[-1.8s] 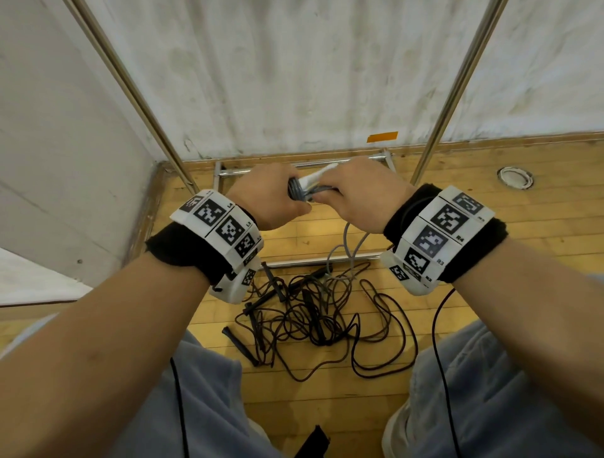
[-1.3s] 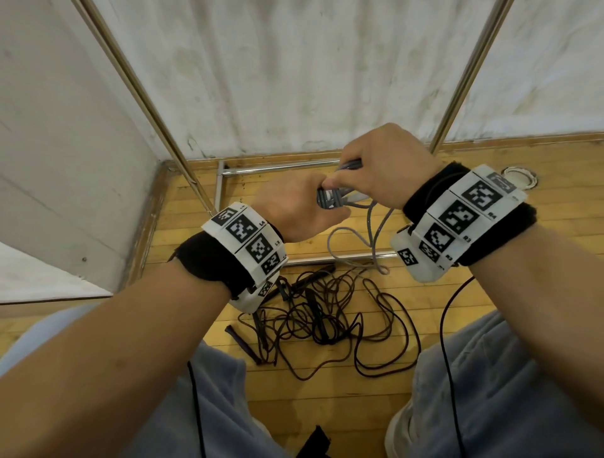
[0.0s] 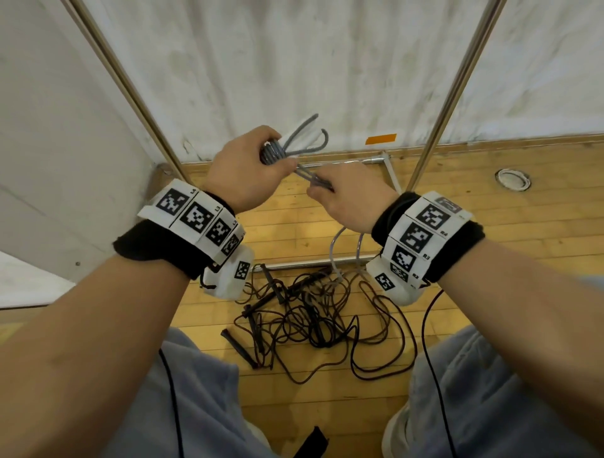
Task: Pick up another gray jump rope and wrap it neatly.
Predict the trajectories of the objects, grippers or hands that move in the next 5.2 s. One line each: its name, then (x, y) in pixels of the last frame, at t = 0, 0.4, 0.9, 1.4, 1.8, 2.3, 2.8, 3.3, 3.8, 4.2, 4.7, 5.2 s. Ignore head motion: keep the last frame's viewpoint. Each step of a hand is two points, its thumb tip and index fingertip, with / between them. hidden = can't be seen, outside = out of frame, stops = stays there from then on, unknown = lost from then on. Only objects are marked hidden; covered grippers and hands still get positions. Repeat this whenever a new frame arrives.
gray jump rope with white handles: (275, 153) (295, 187) (317, 206) (321, 205) (295, 148) (282, 150) (289, 173) (312, 207) (321, 196) (302, 165) (269, 149) (235, 109)
left hand: (296, 154)/(283, 139) (308, 197)/(301, 183) (333, 218)/(325, 209) (343, 216)/(331, 206) (324, 146)/(303, 143) (306, 152)/(294, 127) (300, 180)/(292, 158) (319, 220)/(324, 196) (342, 201)/(332, 190) (326, 165)/(312, 148) (283, 148)/(268, 149) (248, 90)/(245, 105)
right hand: (308, 184)/(322, 196) (319, 199)/(328, 208) (308, 186)/(324, 196) (318, 178)/(354, 188) (323, 150)/(321, 173) (315, 165)/(314, 190) (315, 191)/(333, 208) (312, 177)/(329, 197) (328, 152)/(349, 180) (325, 165)/(323, 173) (339, 159)/(338, 166) (296, 174)/(306, 199)

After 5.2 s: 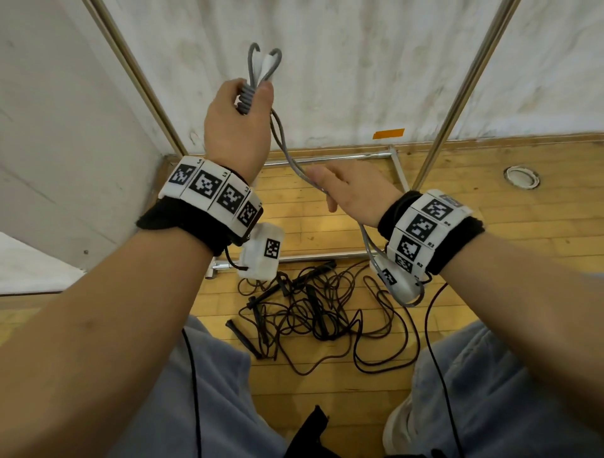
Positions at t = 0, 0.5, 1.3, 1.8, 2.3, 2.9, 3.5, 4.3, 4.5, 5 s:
gray jump rope with white handles: (248, 98) (266, 108) (310, 150) (283, 142) (312, 181) (328, 178) (299, 165) (304, 146) (296, 142) (303, 163)
left hand: (261, 79)/(258, 94) (283, 92)/(276, 100) (330, 131)/(327, 132) (297, 144)/(286, 122) (322, 191)/(324, 177) (351, 189)/(339, 156) (315, 161)/(298, 173) (325, 140)/(316, 140) (314, 140)/(300, 124) (315, 169)/(306, 149)
right hand: (308, 165)/(316, 191) (328, 172)/(327, 175) (329, 165)/(340, 187) (321, 161)/(319, 185) (322, 162)/(329, 187) (337, 146)/(341, 164) (361, 123)/(349, 128) (326, 168)/(316, 175) (325, 179)/(316, 183) (324, 174)/(325, 191)

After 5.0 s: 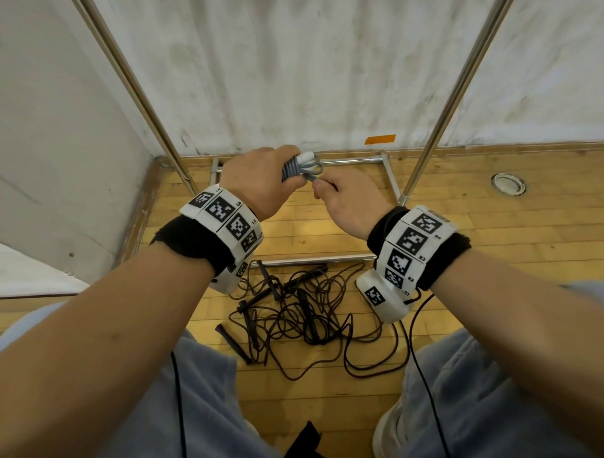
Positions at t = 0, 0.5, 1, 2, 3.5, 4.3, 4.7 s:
gray jump rope with white handles: (293, 167) (320, 183) (326, 174) (306, 168) (292, 161) (305, 161) (300, 153)
left hand: (306, 174)/(297, 154) (330, 192)/(329, 172) (354, 178)/(336, 152) (317, 130)/(322, 146) (304, 167)/(291, 161) (321, 178)/(308, 159) (325, 167)/(305, 144)
right hand: (315, 179)/(316, 196) (331, 150)/(338, 173) (337, 147)/(338, 163) (317, 169)/(310, 165) (323, 173)/(323, 182) (327, 154)/(322, 160) (323, 156)/(316, 170)

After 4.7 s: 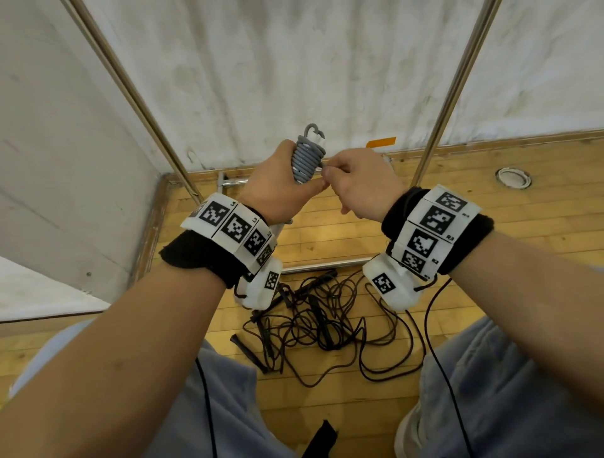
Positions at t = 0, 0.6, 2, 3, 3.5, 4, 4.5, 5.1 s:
gray jump rope with white handles: (305, 162) (310, 160) (303, 177) (308, 176) (310, 166) (308, 177) (309, 190) (310, 191)
left hand: (329, 174)/(309, 153) (320, 178)/(317, 175) (325, 153)/(306, 147) (320, 147)/(314, 151) (333, 176)/(316, 153) (327, 170)/(319, 161) (327, 167)/(328, 168) (322, 140)/(323, 165)
right hand: (327, 164)/(321, 178) (329, 156)/(328, 171) (329, 153)/(331, 170) (328, 145)/(329, 163) (321, 161)/(324, 170) (329, 160)/(326, 150) (332, 161)/(335, 156) (324, 171)/(328, 162)

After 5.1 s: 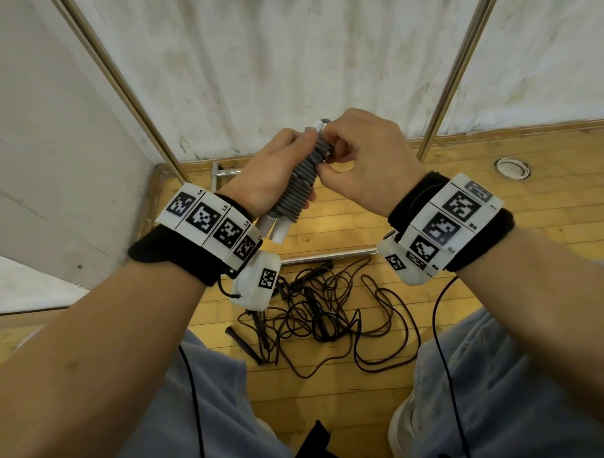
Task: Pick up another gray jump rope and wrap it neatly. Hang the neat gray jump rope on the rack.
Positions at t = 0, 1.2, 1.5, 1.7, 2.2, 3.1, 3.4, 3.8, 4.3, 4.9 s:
gray jump rope with white handles: (302, 181) (311, 177) (301, 136) (305, 137) (305, 142) (295, 140) (304, 168) (309, 162) (291, 4) outside
left hand: (314, 127)/(316, 153) (307, 132)/(319, 146) (306, 134)/(310, 131) (313, 136)/(313, 127) (325, 123)/(316, 128) (325, 127)/(314, 135) (339, 132)/(330, 145) (327, 124)/(323, 114) outside unknown
right hand: (317, 160)/(321, 150) (328, 138)/(332, 138) (320, 137)/(316, 145) (322, 140)/(318, 147) (332, 132)/(320, 139) (326, 102)/(322, 127) (343, 99)/(339, 124) (335, 71)/(328, 93) outside unknown

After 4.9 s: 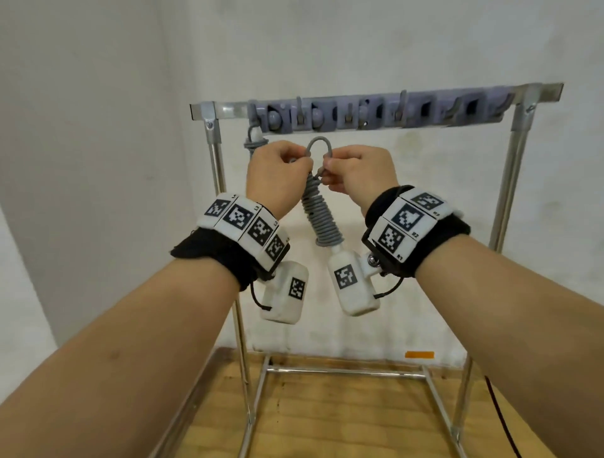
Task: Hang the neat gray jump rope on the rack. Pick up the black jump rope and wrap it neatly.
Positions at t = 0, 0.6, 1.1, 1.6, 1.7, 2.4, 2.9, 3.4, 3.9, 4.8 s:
gray jump rope with white handles: (320, 212) (304, 160) (296, 175) (302, 173) (302, 173) hidden hidden hidden hidden hidden
black jump rope: outside outside outside outside outside outside outside outside outside (350, 452)
left hand: (308, 158)/(314, 155) (288, 98)/(293, 101) (284, 114)/(295, 118) (314, 213)/(316, 212) (325, 262)/(325, 260) outside outside outside (349, 407)/(345, 416) (340, 380)/(342, 389)
right hand: (327, 163)/(321, 161) (305, 109)/(304, 112) (308, 138)/(302, 135) (341, 214)/(335, 219) (348, 259)/(342, 265) outside outside outside (354, 399)/(346, 392) (347, 423)/(357, 428)

